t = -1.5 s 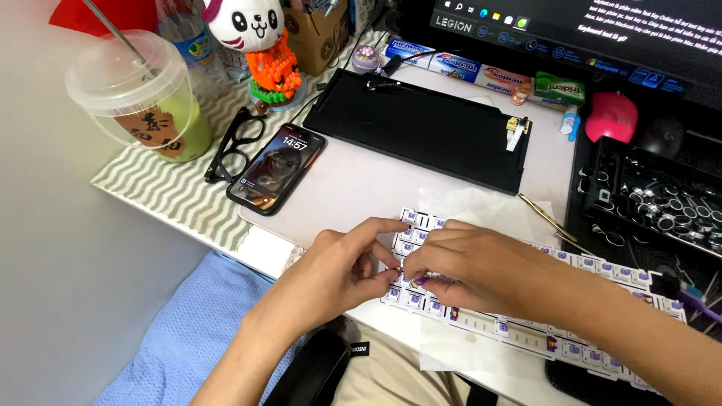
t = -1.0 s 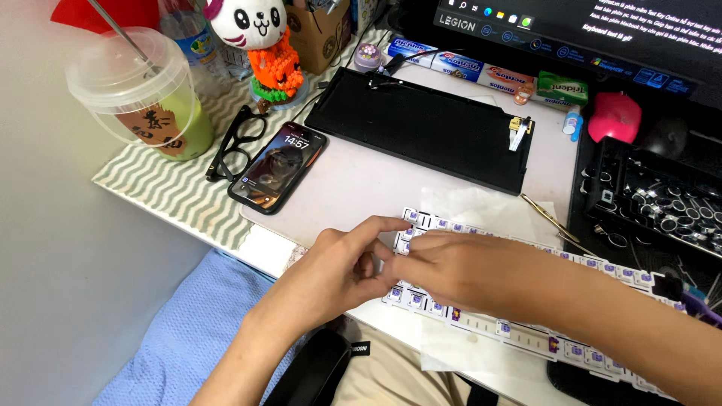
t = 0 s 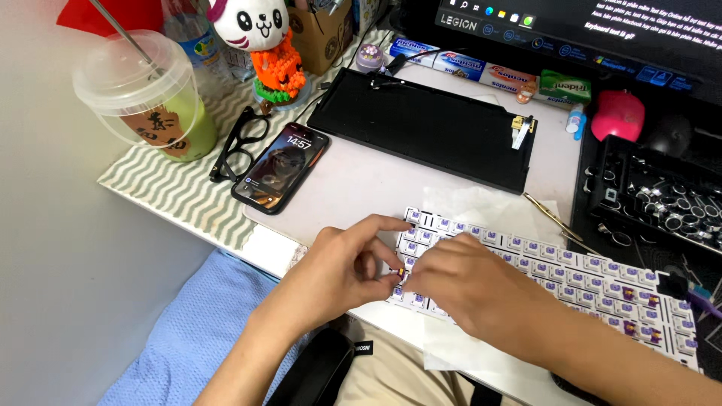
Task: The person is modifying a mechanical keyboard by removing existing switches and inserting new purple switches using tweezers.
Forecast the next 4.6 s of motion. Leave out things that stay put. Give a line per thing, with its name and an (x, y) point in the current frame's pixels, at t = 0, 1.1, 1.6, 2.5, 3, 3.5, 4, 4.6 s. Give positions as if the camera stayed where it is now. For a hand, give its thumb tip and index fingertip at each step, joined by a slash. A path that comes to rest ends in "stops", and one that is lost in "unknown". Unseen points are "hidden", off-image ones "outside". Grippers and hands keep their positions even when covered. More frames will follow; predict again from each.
gold tweezers: (556, 222) (556, 222) (556, 222) (557, 218) (543, 211) (543, 204) (541, 223) (539, 246)
left hand: (392, 286)/(409, 234) (394, 281)/(411, 247) (414, 289)/(425, 279) (422, 291)/(425, 283) (423, 287)/(430, 283) (419, 290)/(429, 284) (420, 285)/(423, 276) (421, 284)/(425, 274)
right hand: (427, 291)/(409, 295) (421, 292)/(421, 261) (422, 294)/(424, 266) (535, 214)/(524, 205) (566, 212)/(565, 233) (551, 214)/(547, 210) (574, 208)/(558, 207) (550, 244)/(529, 239)

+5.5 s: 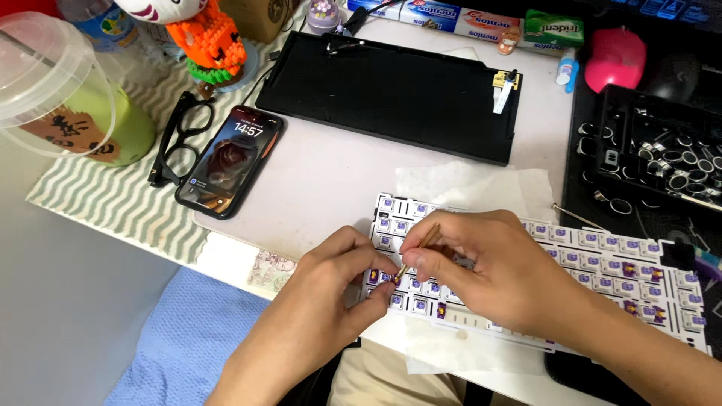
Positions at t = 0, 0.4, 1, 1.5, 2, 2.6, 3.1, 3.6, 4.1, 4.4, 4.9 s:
gold tweezers: (419, 249) (416, 257) (429, 262) (431, 266) (429, 264) (431, 266) (437, 264) (435, 262) (432, 263) (435, 260) (444, 290)
right hand: (408, 258)/(405, 260) (409, 263)/(410, 269) (425, 268)/(413, 269) (428, 272)/(418, 277) (427, 268)/(417, 273) (429, 270)/(414, 280) (432, 269)/(419, 274) (432, 267)/(421, 265) (425, 264)/(416, 272) (431, 264)/(420, 264) (433, 295)/(422, 289)

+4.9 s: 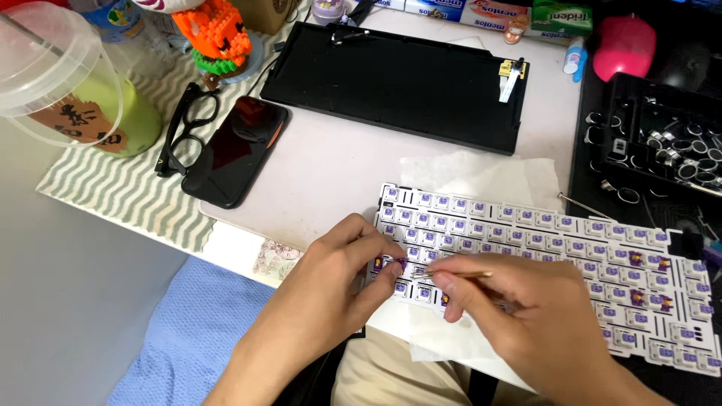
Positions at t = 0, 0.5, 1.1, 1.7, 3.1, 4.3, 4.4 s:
gold tweezers: (453, 274) (441, 294) (436, 300) (442, 292) hidden hidden hidden
purple switch housing: (400, 264) (400, 263) (399, 264) (402, 260) hidden (427, 231) (445, 224)
left hand: (399, 272)/(406, 256) (398, 272)/(409, 258) (397, 277)/(408, 262) (396, 277)/(405, 256) (396, 277)/(401, 224) (401, 273)/(403, 249) (403, 272)/(404, 248)
right hand: (441, 282)/(430, 277) (427, 296)/(427, 278) (424, 294)/(421, 285) (427, 287)/(430, 274) (422, 264)/(419, 265) (473, 231)/(429, 221) (500, 224)/(451, 218)

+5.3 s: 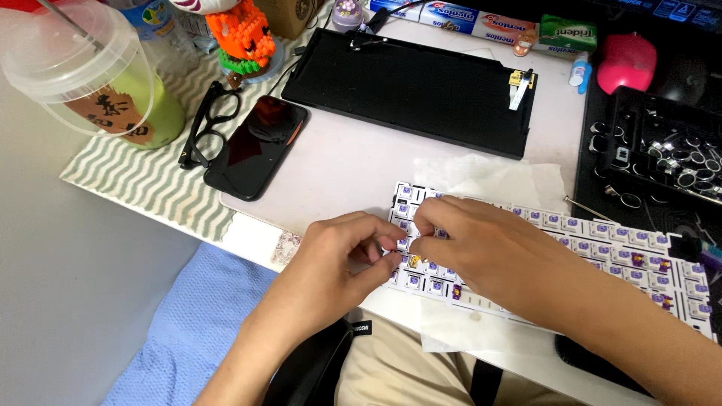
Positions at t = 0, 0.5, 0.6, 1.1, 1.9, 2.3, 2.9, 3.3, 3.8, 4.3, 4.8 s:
purple switch housing: hidden hidden hidden (454, 228) (454, 228) (454, 228) (454, 228) (454, 228) (454, 230) (466, 250) (494, 276)
small yellow switch stem: (415, 259) (441, 251) (447, 249) (479, 239) (417, 264) stops
left hand: (399, 258)/(403, 247) (402, 254)/(403, 253) (402, 251)/(401, 252) (402, 252)/(402, 253) (400, 252)/(400, 255) (402, 251)/(400, 252) (405, 265)/(405, 257) (409, 269)/(405, 247) (415, 265)/(407, 228) (421, 265)/(404, 225) (406, 280)/(407, 230)
right hand: (452, 256)/(431, 256) (444, 250)/(430, 259) (443, 255)/(437, 242) (497, 249)/(485, 244) (430, 261)/(416, 259) (421, 254)/(425, 256) (424, 252)/(438, 260) (458, 208)/(435, 233) (459, 239)/(448, 220) (472, 261)/(464, 244) (496, 288)/(507, 260)

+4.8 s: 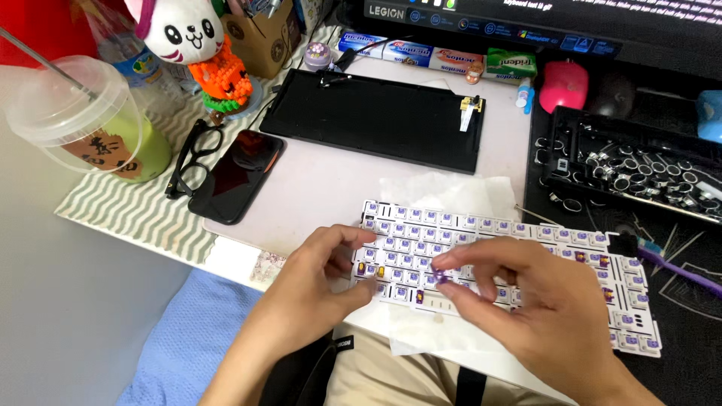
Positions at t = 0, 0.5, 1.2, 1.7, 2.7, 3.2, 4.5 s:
gold tweezers: hidden hidden hidden (492, 265) (414, 270) (414, 275) (441, 272)
purple switch housing: (441, 274) (430, 281) (398, 278) (368, 274) (359, 277) hidden (379, 273)
left hand: (375, 287)/(374, 242) (393, 296)/(397, 269) (399, 294)/(402, 265) (364, 283)/(376, 265) (357, 285)/(365, 259) (360, 284)/(368, 258) (379, 283)/(386, 262)
right hand: (443, 285)/(447, 258) (433, 295)/(454, 251) (526, 265)/(485, 265) (496, 262)/(477, 269) (403, 277)/(399, 266) (400, 280)/(395, 271) (427, 279)/(423, 264)

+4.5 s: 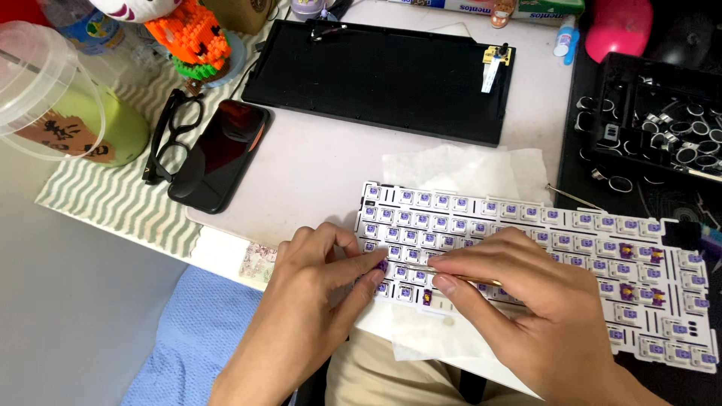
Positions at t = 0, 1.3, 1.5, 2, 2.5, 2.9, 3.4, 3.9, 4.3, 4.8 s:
gold tweezers: (453, 275) (441, 299) (436, 312) (436, 315) (436, 318) (430, 326) (463, 286) (422, 281) stops
purple switch housing: (381, 266) (370, 268) (389, 276) (397, 281) (394, 277) (388, 284) (329, 267) (328, 266) (331, 268) (338, 270)
left hand: (381, 280)/(389, 254) (370, 284)/(374, 257) (385, 292)/(389, 263) (398, 300)/(399, 266) (392, 294)/(391, 255) (391, 297)/(388, 260) (333, 279)/(331, 260) (332, 278)/(325, 260) (334, 279)/(330, 260) (341, 280)/(336, 262)
right hand: (436, 282)/(432, 265) (431, 306)/(412, 279) (419, 316)/(398, 270) (418, 321)/(397, 267) (420, 323)/(397, 270) (416, 332)/(392, 276) (442, 294)/(425, 252) (407, 289)/(401, 272) (408, 288)/(402, 270) (402, 288)/(396, 274)

